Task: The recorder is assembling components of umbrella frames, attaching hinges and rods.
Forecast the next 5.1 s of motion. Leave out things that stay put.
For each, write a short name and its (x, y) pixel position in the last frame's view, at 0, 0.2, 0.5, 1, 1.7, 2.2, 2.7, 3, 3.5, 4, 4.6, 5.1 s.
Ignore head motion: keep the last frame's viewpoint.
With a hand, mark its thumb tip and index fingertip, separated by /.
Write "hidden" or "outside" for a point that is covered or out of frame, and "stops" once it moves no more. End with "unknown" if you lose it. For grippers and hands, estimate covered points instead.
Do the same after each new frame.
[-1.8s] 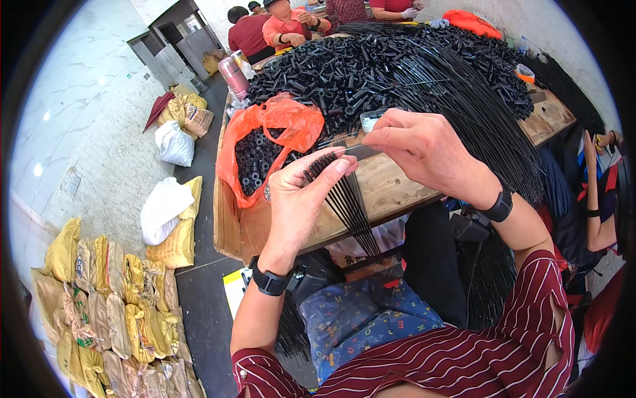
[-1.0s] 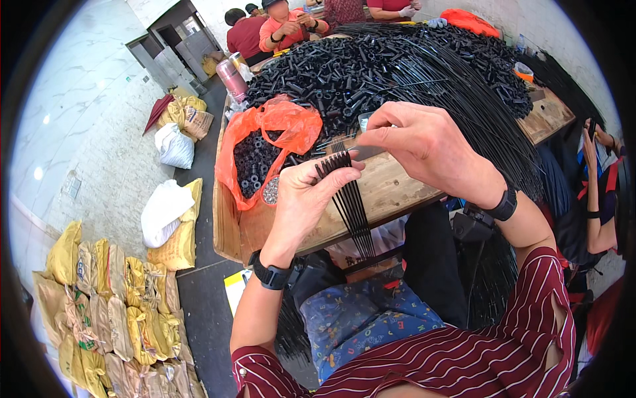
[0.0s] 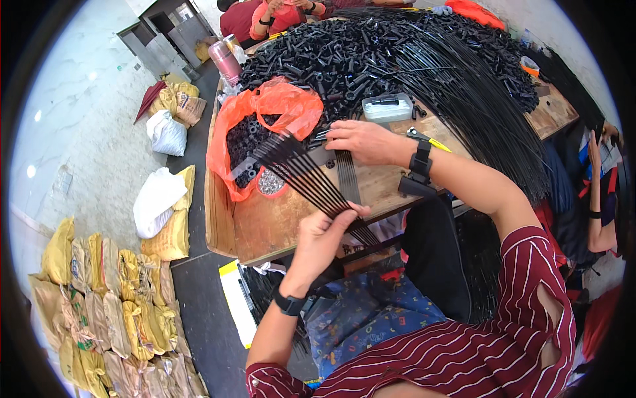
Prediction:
bundle of black umbrella ribs: (316, 189) (248, 173) (254, 166) (324, 242) (370, 269) (312, 227) (382, 222) (373, 213) (359, 206) (339, 215) (384, 222) (391, 226)
left hand: (350, 211)/(360, 209) (261, 165)/(287, 165) (173, 116)/(190, 112) (271, 179)/(243, 167) (349, 286)/(336, 303) (372, 150)/(362, 178) (387, 134)/(397, 151) (368, 184)/(381, 197) (366, 226)/(368, 234) (317, 153)/(321, 148) (336, 110)/(341, 103) (343, 118)/(338, 111)
right hand: (351, 149)/(330, 145) (347, 148)/(333, 144) (339, 197)/(340, 204) (373, 267)/(377, 270) (390, 227)/(383, 264) unknown

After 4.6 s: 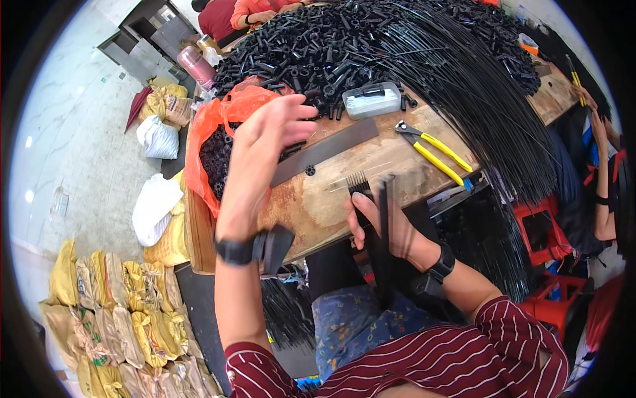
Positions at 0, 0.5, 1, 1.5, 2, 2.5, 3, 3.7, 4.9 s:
bundle of black umbrella ribs: (372, 234) (379, 238) (379, 237) (380, 238) (382, 244) (370, 247) stops
black plastic umbrella runner: hidden hidden hidden hidden (290, 148) (286, 190) stops
small black plastic top notch: hidden hidden hidden hidden (318, 146) (319, 186) (319, 189) (319, 193) (321, 200)
left hand: (302, 117)/(311, 105) (324, 114)/(317, 107) (290, 131)/(287, 124) (294, 141)/(299, 133) (315, 146)/(314, 137) (316, 188)/(316, 170) (317, 191)/(313, 174) (319, 191)/(315, 179) (322, 188)/(313, 184)
right hand: (358, 195)/(349, 208) (362, 200)/(354, 215) (362, 202)/(354, 213) (361, 198)/(353, 212) (361, 203)/(357, 210) (347, 211)/(343, 211) (343, 214)/(340, 211) (343, 218)/(339, 211) (340, 220)/(336, 212)

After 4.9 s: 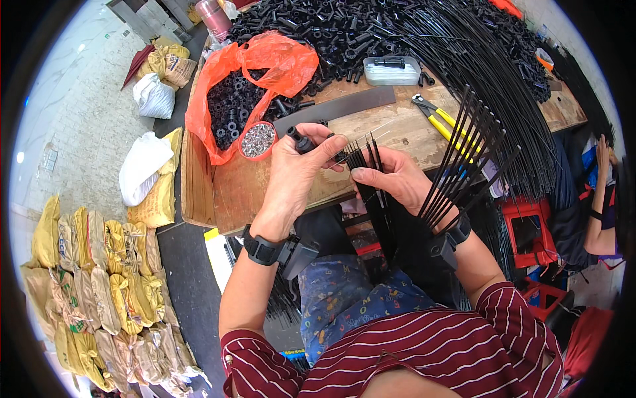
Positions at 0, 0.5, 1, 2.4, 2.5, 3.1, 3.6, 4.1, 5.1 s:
bundle of black umbrella ribs: (378, 209) (381, 208) (381, 209) (364, 205) (361, 206) (359, 216) (361, 222) (368, 219) (371, 220)
black plastic umbrella runner: (300, 140) (297, 157) (297, 172) (293, 166) (289, 168) (285, 163) (292, 148) (309, 144) (316, 143)
small black plastic top notch: (337, 151) (339, 144) (340, 142) (337, 140) (333, 141) (328, 139) (316, 166) hidden hidden
thin silver tie wire: hidden (342, 160) (342, 158) hidden hidden hidden hidden hidden (321, 175)
left hand: (341, 138)/(331, 134) (329, 139)/(334, 139) (331, 159)/(333, 145) (332, 155)/(331, 137) (328, 158)/(328, 140) (322, 163)/(327, 147) (286, 110)/(329, 120) (301, 138)/(316, 131) (326, 151)/(320, 138)
right hand: (355, 173)/(349, 168) (357, 169)/(353, 168) (358, 169)/(353, 166) (347, 157)/(341, 160) (345, 158)/(338, 160) (347, 164)/(330, 168) (339, 180)/(329, 185) (348, 172)/(335, 177) (352, 173)/(339, 177)

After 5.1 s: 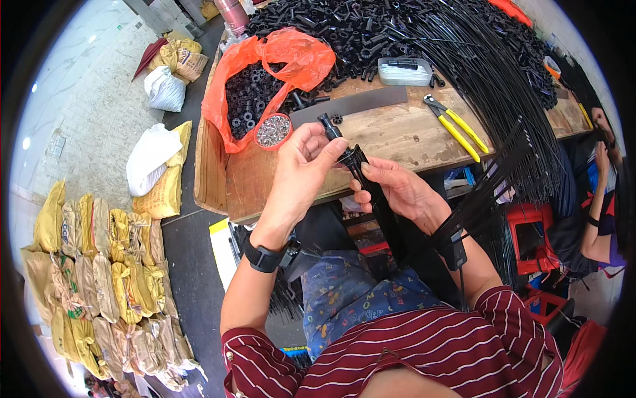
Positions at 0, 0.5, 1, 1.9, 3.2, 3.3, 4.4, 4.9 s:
bundle of black umbrella ribs: (383, 211) (384, 211) (383, 212) (381, 209) (366, 191) (363, 191) (348, 183) (342, 187)
black plastic umbrella runner: (333, 133) (336, 133) (334, 133) (335, 134) (350, 106) (347, 106) (322, 99) (313, 106)
thin silver tie wire: (336, 165) (334, 161) (331, 161) (334, 165) (364, 130) (366, 128) (348, 126) (342, 130)
left hand: (342, 141)/(336, 130) (354, 166)/(347, 140) (357, 161)/(346, 137) (361, 155)/(339, 135) (385, 152)/(369, 129) (368, 135)/(365, 131) (324, 113)/(343, 120) (313, 118)/(335, 124)
right hand: (366, 165)/(352, 168) (367, 163)/(352, 166) (365, 163)/(349, 166) (363, 166)/(348, 177) (363, 145)/(358, 130) (360, 147)/(357, 130) (339, 143)/(329, 138) (334, 148)/(325, 146)

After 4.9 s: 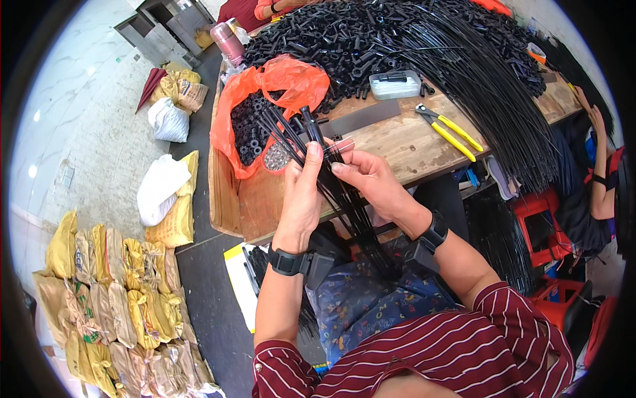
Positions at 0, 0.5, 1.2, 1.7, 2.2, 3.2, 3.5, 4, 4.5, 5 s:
bundle of black umbrella ribs: (346, 201) (339, 202) (343, 207) (346, 196) (343, 200) (346, 210) (340, 211) stops
black plastic umbrella runner: (312, 129) (306, 128) (310, 134) (314, 113) (310, 122) (313, 142) (301, 140) (308, 147) stops
thin silver tie wire: (341, 148) (330, 142) (335, 151) (341, 133) (336, 146) (338, 159) (329, 162) (332, 171) stops
left hand: (312, 140)/(333, 144) (310, 146)/(312, 142) (310, 152)/(318, 146) (315, 131)/(334, 129) (312, 141)/(328, 137) (314, 155)/(332, 150) (310, 153)/(329, 153) (314, 160)/(333, 157) (310, 162)/(326, 153) (305, 165)/(331, 159)
right hand: (335, 166)/(327, 165) (328, 168)/(326, 168) (329, 174)/(331, 174) (331, 161)/(333, 156) (329, 170)/(329, 168) (333, 169)/(332, 166) (331, 175)/(327, 172) (334, 185)/(323, 182) (352, 192)/(353, 195) (342, 170)/(340, 170)

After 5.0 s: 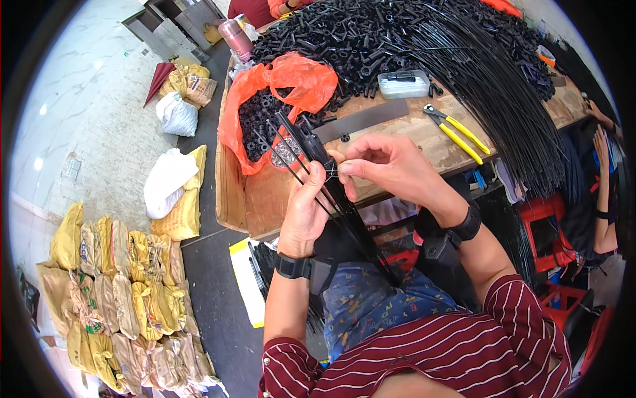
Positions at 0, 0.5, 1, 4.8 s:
bundle of black umbrella ribs: (347, 214) (349, 206) (360, 218) (359, 205)
black plastic umbrella runner: (314, 147) (319, 140) (343, 147) (345, 129)
thin silver tie wire: (335, 169) (340, 165) (363, 168) (368, 158)
left hand: (312, 163)/(338, 157) (328, 155)/(348, 150) (350, 161)/(359, 156) (334, 145)/(363, 149)
right hand: (349, 169)/(347, 169) (352, 159)/(361, 155) (378, 145)/(377, 131) (541, 212)/(526, 189)

